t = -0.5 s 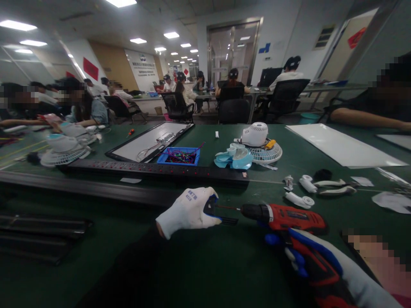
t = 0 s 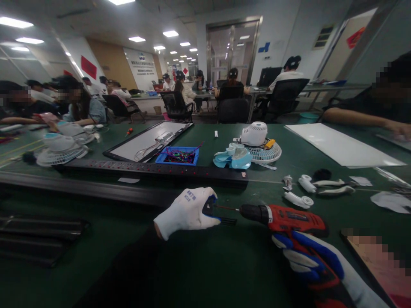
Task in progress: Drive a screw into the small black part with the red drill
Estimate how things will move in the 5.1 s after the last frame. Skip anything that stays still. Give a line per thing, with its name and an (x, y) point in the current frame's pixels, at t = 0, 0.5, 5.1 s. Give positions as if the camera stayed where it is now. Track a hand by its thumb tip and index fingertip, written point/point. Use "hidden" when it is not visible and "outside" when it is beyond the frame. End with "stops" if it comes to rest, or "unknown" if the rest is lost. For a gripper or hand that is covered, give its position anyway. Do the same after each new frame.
right hand: (291, 232)/(280, 239) (289, 226)/(285, 241) (292, 241)/(289, 231)

